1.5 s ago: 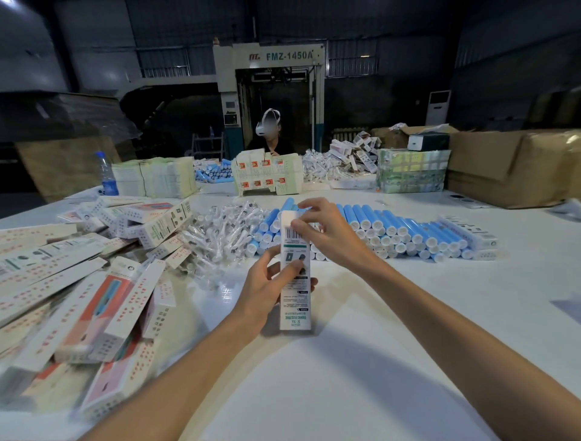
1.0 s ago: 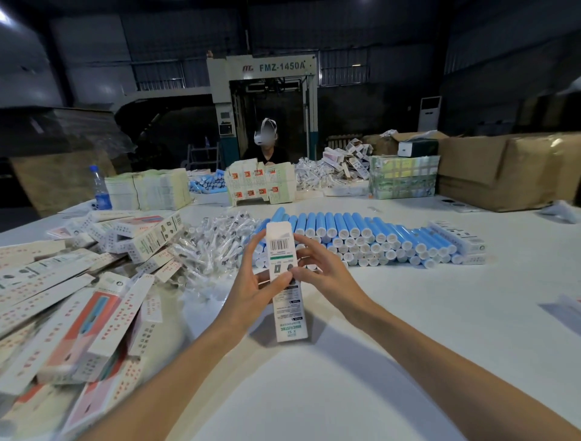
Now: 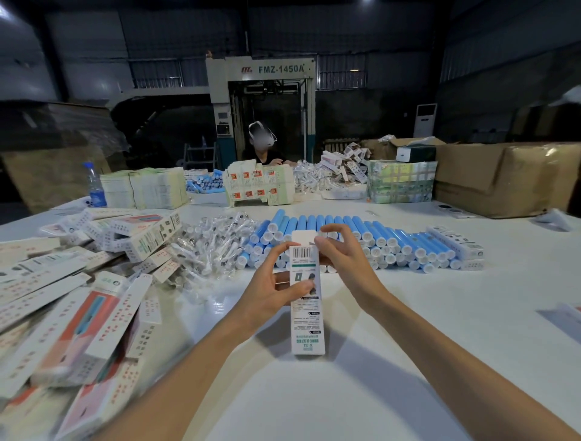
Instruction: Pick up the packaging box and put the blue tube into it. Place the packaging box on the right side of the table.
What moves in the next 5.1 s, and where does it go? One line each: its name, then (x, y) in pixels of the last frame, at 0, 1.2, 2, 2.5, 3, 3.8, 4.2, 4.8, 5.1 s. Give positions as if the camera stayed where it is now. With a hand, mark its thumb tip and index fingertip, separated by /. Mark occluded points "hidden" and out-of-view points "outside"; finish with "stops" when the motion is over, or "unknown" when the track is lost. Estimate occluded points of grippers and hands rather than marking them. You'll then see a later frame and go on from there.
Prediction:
white and pink packaging box: (307, 298) (305, 303) (305, 302) (304, 302) (297, 292) (547, 340) (580, 340) (541, 329) hidden
left hand: (311, 283)/(298, 246) (313, 285)/(298, 247) (310, 282)/(296, 242) (310, 282)/(294, 248) (303, 273)/(280, 240) (325, 312)/(337, 313) (322, 315)/(334, 320) (300, 295)/(311, 295) (267, 282)/(275, 273)
right hand: (318, 235)/(317, 236) (310, 242)/(304, 242) (309, 254)/(300, 244) (307, 255)/(299, 249) (309, 264)/(293, 270) (535, 332)/(548, 320) outside (326, 280)/(325, 289) (311, 289)/(304, 297)

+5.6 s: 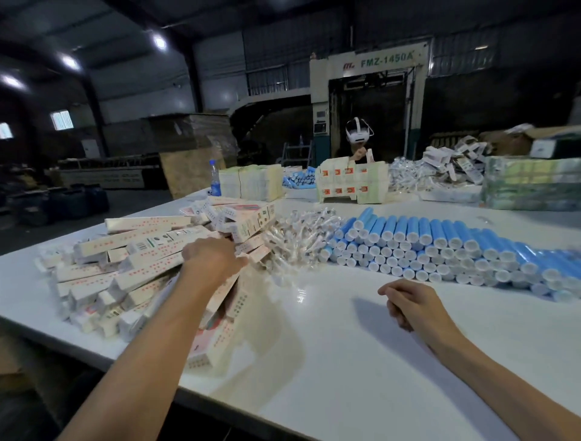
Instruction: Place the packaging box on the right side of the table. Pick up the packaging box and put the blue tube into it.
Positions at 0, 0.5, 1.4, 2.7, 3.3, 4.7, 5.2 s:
white and pink packaging box: (221, 289) (264, 224) (325, 264) (383, 290) (366, 281) (330, 256) (384, 291)
blue tube: (363, 218) (363, 218) (346, 220) (422, 210) hidden hidden hidden
brush head in clear wrapper: hidden hidden hidden hidden hidden (375, 263) (421, 189)
left hand: (245, 257)/(221, 257) (265, 196)/(258, 214) (311, 251)/(323, 255) (388, 277)/(384, 266) (363, 264)/(369, 264) (325, 243)/(330, 241) (390, 279)/(381, 270)
right hand: (389, 293)/(381, 297) (387, 295)/(380, 300) (341, 212)/(358, 215) (407, 211)/(451, 166) (399, 232)/(396, 229) (370, 261)/(374, 242) (416, 189)/(433, 168)

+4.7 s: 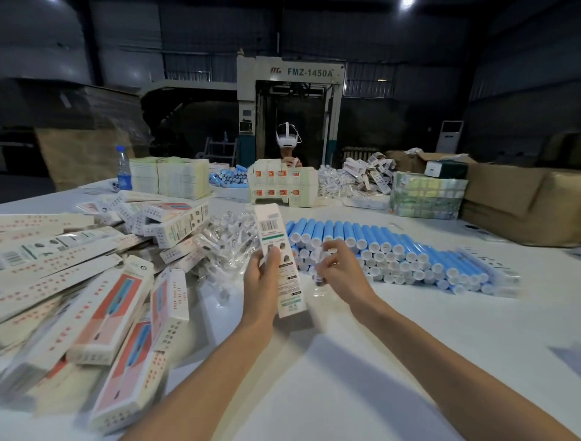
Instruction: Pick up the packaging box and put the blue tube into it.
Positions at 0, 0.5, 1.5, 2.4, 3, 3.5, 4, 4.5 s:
white and pink packaging box: (281, 264) (342, 300) (342, 299) (347, 309) (343, 314) (343, 313) (343, 310) (338, 310)
brush head in clear wrapper: (321, 268) (373, 198) hidden hidden hidden hidden hidden hidden
left hand: (275, 249)/(279, 246) (343, 285)/(331, 276) (341, 283)/(316, 243) (343, 291)/(332, 250) (343, 290)/(336, 247) (341, 293)/(319, 248) (340, 289)/(322, 244) (336, 288)/(321, 245)
right hand: (317, 266)/(319, 248) (369, 197)/(383, 179) (343, 272)/(349, 241) (353, 238)/(357, 231) (356, 236)/(353, 244) (348, 250)/(343, 248) (346, 252)/(334, 246) (338, 271)/(336, 247)

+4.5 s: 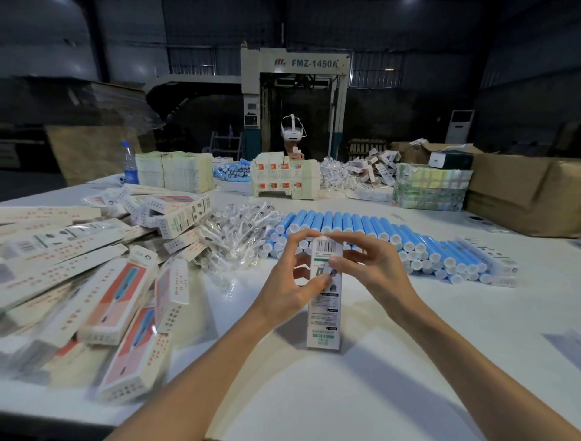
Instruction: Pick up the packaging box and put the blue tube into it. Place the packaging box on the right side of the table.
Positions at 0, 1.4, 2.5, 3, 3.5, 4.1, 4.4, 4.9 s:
white and pink packaging box: (325, 293) (481, 315) outside outside hidden hidden hidden hidden
white and pink packaging box: (172, 292) (172, 292) (172, 292) (172, 292) (172, 292) (153, 298) (241, 265) (300, 260)
left hand: (330, 275)/(315, 234) (349, 317)/(363, 312) (482, 368)/(488, 372) (461, 340)/(469, 342) (309, 305)/(316, 300) (184, 279)/(168, 273) (248, 251)/(245, 262) (294, 241)/(307, 249)
right hand: (331, 259)/(329, 235) (460, 298)/(457, 284) outside outside (323, 270)/(316, 273) (319, 282)/(311, 284) (319, 281)/(311, 285) (373, 240)/(365, 233)

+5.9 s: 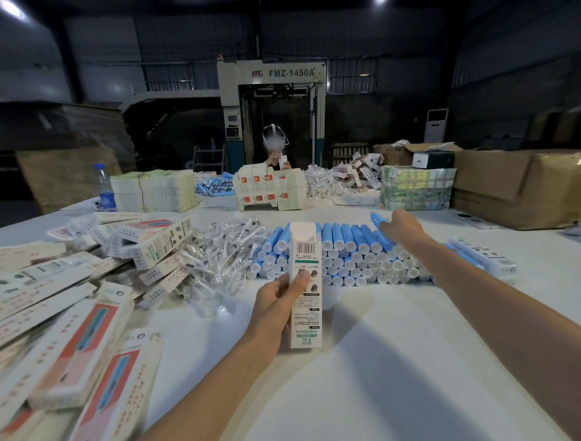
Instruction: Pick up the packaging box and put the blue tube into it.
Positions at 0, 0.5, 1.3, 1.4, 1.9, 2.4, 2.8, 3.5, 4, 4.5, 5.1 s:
white and pink packaging box: (306, 287) (319, 304) (286, 292) (268, 286) (215, 284) (226, 279) (288, 285) (319, 306) (317, 301) (316, 306) (321, 318)
blue tube: (381, 225) (334, 204) hidden hidden hidden hidden hidden hidden hidden hidden hidden
brush head in clear wrapper: hidden hidden hidden hidden hidden (264, 278) (341, 245) (332, 232) hidden hidden hidden
left hand: (306, 271)/(312, 274) (329, 286)/(328, 283) (279, 269)/(291, 273) (257, 265)/(269, 268) (199, 272)/(210, 274) (215, 264)/(226, 264) (291, 268)/(292, 265) (328, 290)/(326, 284) (323, 289)/(319, 281) (321, 289)/(297, 240) (328, 295)/(314, 255)
right hand: (389, 226)/(394, 230) (337, 200)/(350, 183) (319, 239)/(314, 234) (301, 255)/(295, 251) (239, 272)/(242, 269) (256, 278)/(266, 256) (338, 242)/(344, 237) (330, 229)/(325, 226) (336, 228)/(327, 225) (325, 272)/(321, 247) (337, 238)/(336, 234)

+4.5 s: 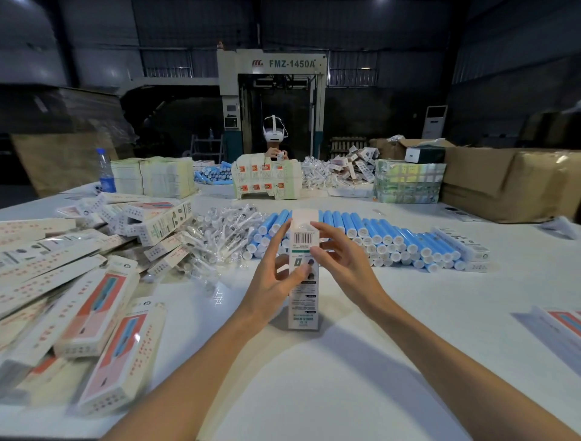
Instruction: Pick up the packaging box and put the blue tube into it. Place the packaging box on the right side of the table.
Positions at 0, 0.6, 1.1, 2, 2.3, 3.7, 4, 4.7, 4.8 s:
white and pink packaging box: (304, 275) (309, 284) (308, 289) (306, 288) (304, 288) (354, 293) (491, 276) outside outside
left hand: (309, 263)/(290, 219) (315, 268)/(304, 233) (314, 271)/(299, 234) (313, 270)/(293, 235) (315, 270)/(295, 230) (339, 288)/(321, 249) (385, 327)/(397, 301) (437, 349)/(446, 354) (437, 348)/(446, 353)
right hand: (313, 248)/(311, 226) (325, 218)/(325, 216) (317, 227)/(316, 230) (312, 236)/(307, 233) (312, 235)/(304, 233) (347, 278)/(336, 275) (487, 270)/(481, 268) outside outside

